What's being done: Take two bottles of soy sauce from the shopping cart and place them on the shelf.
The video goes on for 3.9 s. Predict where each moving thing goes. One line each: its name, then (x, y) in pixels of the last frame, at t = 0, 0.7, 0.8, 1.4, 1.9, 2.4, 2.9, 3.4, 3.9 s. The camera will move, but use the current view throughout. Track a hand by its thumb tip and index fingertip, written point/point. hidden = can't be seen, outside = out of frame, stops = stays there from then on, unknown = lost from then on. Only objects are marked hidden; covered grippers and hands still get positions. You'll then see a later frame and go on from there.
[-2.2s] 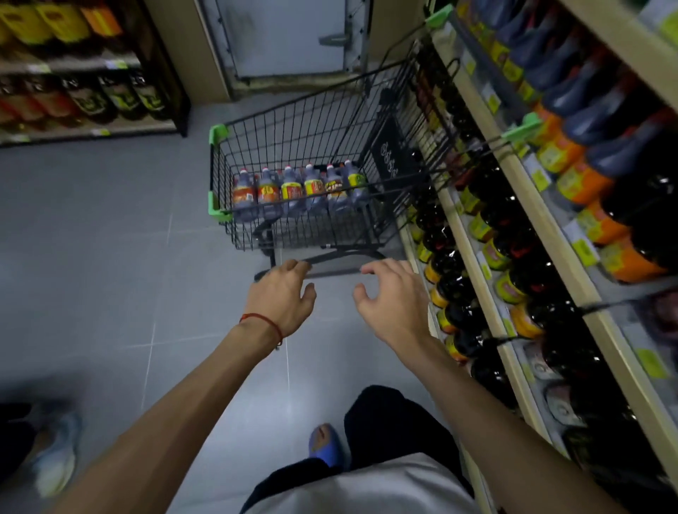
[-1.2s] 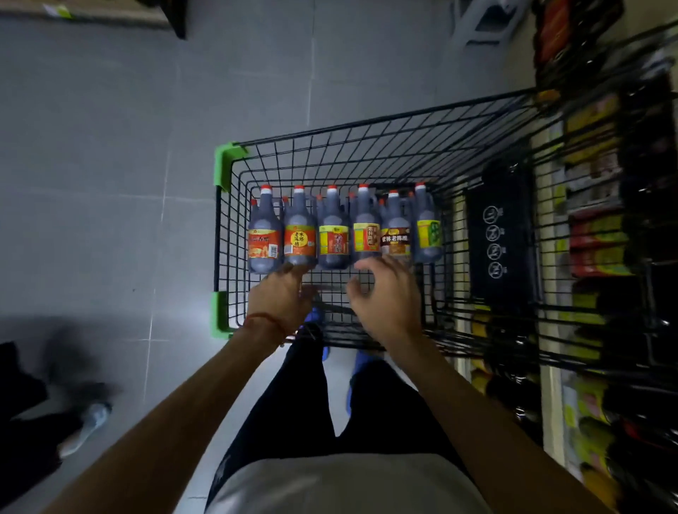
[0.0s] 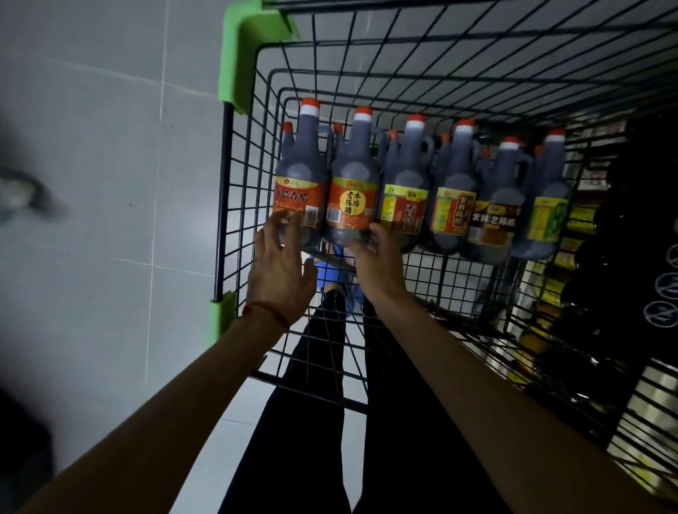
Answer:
dark sauce bottle with red-orange label: (301, 180) (301, 180) (301, 180) (301, 180) (301, 180) (302, 180) (341, 191) (342, 190) (334, 218)
dark sauce bottle with yellow circle on red label: (354, 183) (354, 185) (354, 184) (356, 188) (372, 200) (403, 195) (393, 197) (400, 196) (392, 200)
left hand: (307, 265)/(294, 216) (309, 266)/(297, 211) (309, 265)/(296, 211) (313, 263)/(297, 209) (310, 264)/(298, 211) (329, 250)/(290, 198) (363, 236)/(320, 211) (370, 225)/(325, 210) (363, 243)/(332, 240)
right hand: (346, 235)/(357, 227) (343, 217)/(341, 228) (344, 217)/(342, 226) (344, 211)/(353, 225) (372, 230)/(389, 231) (406, 243)/(415, 230) (410, 247)/(422, 223) (402, 234)/(421, 209) (387, 246)/(396, 220)

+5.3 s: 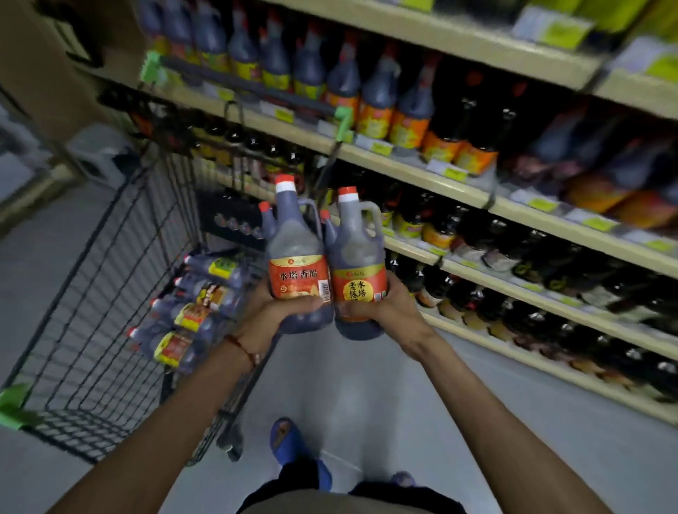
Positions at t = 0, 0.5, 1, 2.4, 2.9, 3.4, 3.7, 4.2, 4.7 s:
dark sauce bottle with red-orange label: (298, 263) (655, 304) outside outside outside outside outside outside outside
dark sauce bottle with yellow circle on red label: (357, 270) outside outside outside outside outside outside outside outside
left hand: (321, 302)/(313, 279) (661, 370)/(616, 308) outside outside outside outside outside outside outside
right hand: (337, 312)/(358, 279) (657, 373)/(675, 343) outside outside outside outside outside outside outside

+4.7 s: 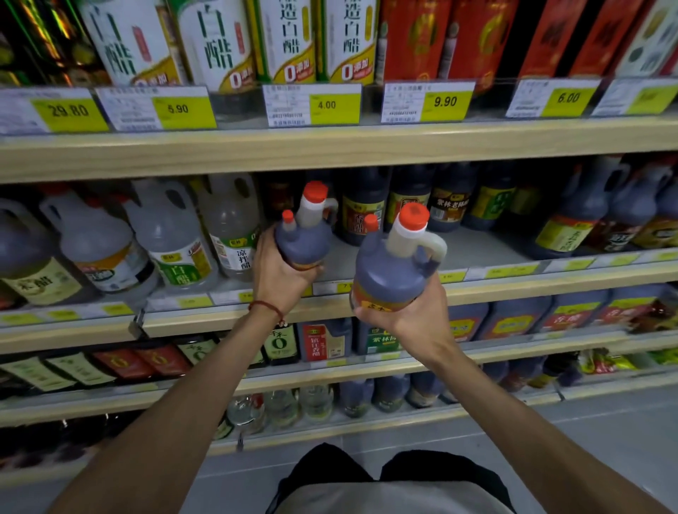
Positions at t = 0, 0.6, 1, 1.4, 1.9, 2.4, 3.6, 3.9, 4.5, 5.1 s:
dark sauce bottle with yellow circle on red label: (392, 267) (379, 272) (371, 266) (375, 245) (369, 237) (356, 222) (341, 233) (341, 233) (341, 233) hidden
left hand: (325, 268)/(287, 231) (315, 261)/(280, 229) (360, 308)/(357, 258) (361, 279)/(354, 230) (358, 264)/(348, 224) (343, 241)/(334, 223) (321, 295)/(315, 266) (270, 347)/(258, 332) outside outside
right hand: (357, 308)/(394, 261) (348, 317)/(383, 264) (354, 307)/(382, 245) (360, 275)/(392, 220) (380, 264)/(387, 230) (367, 254)/(380, 235) (353, 302)/(350, 282) (320, 340)/(320, 322) outside/(47, 513) outside

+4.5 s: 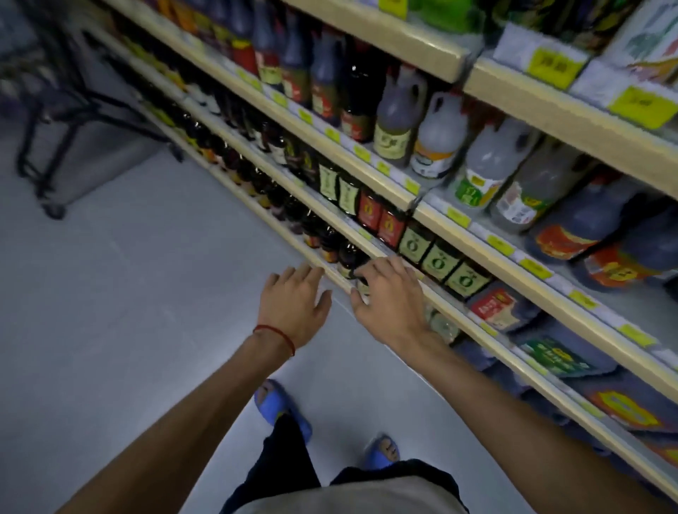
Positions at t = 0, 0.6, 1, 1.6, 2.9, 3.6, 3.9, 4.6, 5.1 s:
left hand: (328, 291)/(317, 276) (142, 220)/(141, 216) (86, 153)/(85, 155) outside outside (9, 95)/outside (12, 98)/outside outside outside
right hand: (356, 289)/(361, 276) (173, 218)/(179, 209) (106, 139)/(109, 135) outside outside (13, 86)/(23, 87) (11, 92)/(30, 88) outside/(32, 102) (0, 94)/(10, 92)

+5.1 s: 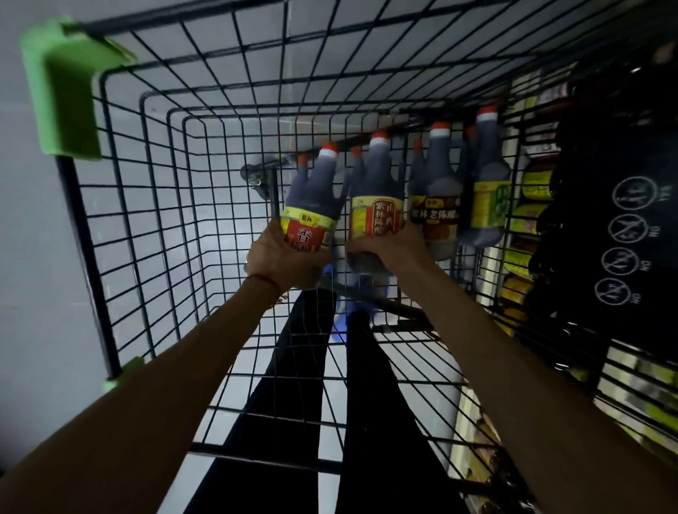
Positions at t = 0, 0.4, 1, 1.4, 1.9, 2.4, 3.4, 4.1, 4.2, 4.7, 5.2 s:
dark sauce bottle with yellow-topped red label: (310, 217) (335, 251) (601, 407) hidden hidden outside outside outside outside outside outside
dark sauce bottle with yellow and red panel label: (375, 207) (442, 254) outside hidden hidden outside outside outside outside outside outside
left hand: (334, 255)/(296, 231) (369, 311)/(329, 272) outside/(584, 473) unknown
right hand: (347, 250)/(369, 234) (396, 316)/(426, 283) outside unknown

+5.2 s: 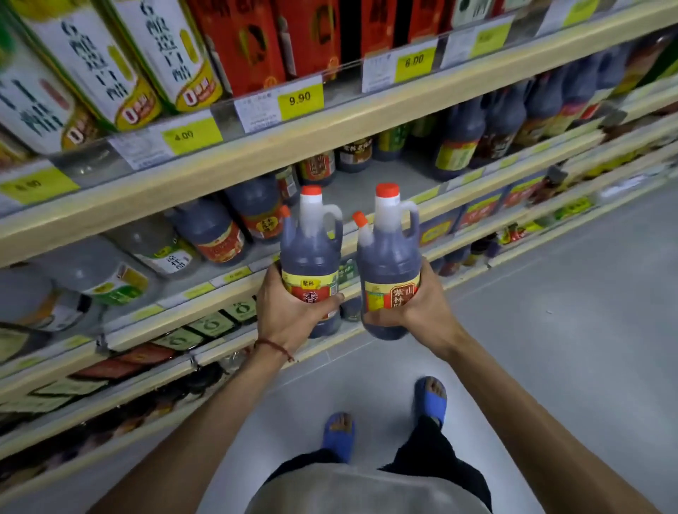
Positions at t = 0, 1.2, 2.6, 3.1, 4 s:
dark sauce bottle with yellow-topped red label: (311, 265) (333, 210) (313, 183) (311, 183) (307, 187)
dark sauce bottle with yellow and red panel label: (389, 268) (413, 192) (402, 187) (386, 196) (401, 212)
left hand: (344, 296)/(299, 264) (371, 226)/(318, 212) (341, 198)/(290, 184) (335, 197)/(284, 184) (330, 208)/(289, 205)
right hand: (368, 319)/(393, 261) (398, 236)/(412, 194) (384, 228)/(403, 186) (375, 240)/(392, 198) (390, 257)/(406, 209)

